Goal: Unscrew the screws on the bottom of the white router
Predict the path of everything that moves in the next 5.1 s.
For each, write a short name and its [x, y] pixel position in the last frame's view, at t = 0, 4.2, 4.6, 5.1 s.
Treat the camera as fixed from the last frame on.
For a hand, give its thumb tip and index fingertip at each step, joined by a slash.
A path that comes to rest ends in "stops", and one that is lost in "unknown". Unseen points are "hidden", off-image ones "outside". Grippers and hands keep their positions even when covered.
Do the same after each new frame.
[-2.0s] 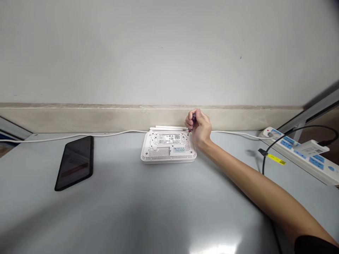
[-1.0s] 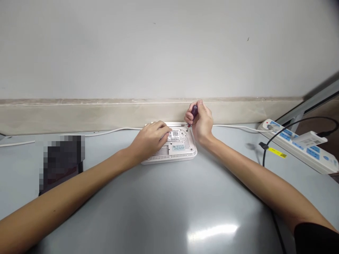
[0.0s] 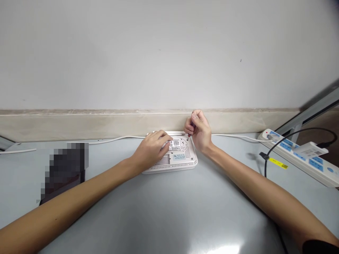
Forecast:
left hand: [168, 143]/[172, 142] [164, 145]/[165, 141] [175, 142]/[175, 144] [174, 142]/[174, 143]
right hand: [193, 113]/[195, 120] [198, 110]/[191, 122] [195, 111]/[196, 127] [193, 113]/[190, 127]

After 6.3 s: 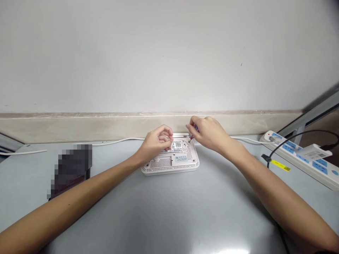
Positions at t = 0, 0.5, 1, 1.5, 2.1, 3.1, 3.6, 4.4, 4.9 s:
left hand: [171, 143]/[171, 138] [175, 142]/[168, 137] [177, 143]/[171, 139] [178, 143]/[174, 141] [176, 144]/[174, 137] [176, 141]/[174, 135] stops

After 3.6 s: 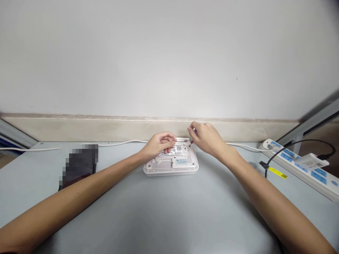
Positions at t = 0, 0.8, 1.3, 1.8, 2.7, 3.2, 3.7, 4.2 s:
left hand: [177, 144]/[176, 142] [176, 144]/[177, 143] [176, 144]/[176, 143] [176, 145]/[177, 143] [181, 160]/[179, 149] stops
right hand: [190, 128]/[191, 134] [192, 129]/[193, 134] [192, 129]/[190, 132] [193, 130]/[191, 134] [193, 132]/[189, 136] [193, 135]/[190, 139] [195, 138]/[189, 135] [194, 139]/[191, 139]

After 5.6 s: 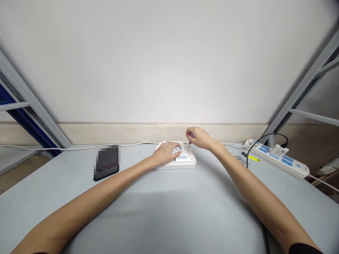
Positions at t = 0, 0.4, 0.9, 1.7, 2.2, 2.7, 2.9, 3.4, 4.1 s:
right hand: [190, 136]/[188, 138] [189, 136]/[186, 131] [191, 127]/[191, 131] [192, 123]/[192, 130] [190, 127]/[192, 132] [192, 124]/[191, 131] [191, 126]/[193, 130] stops

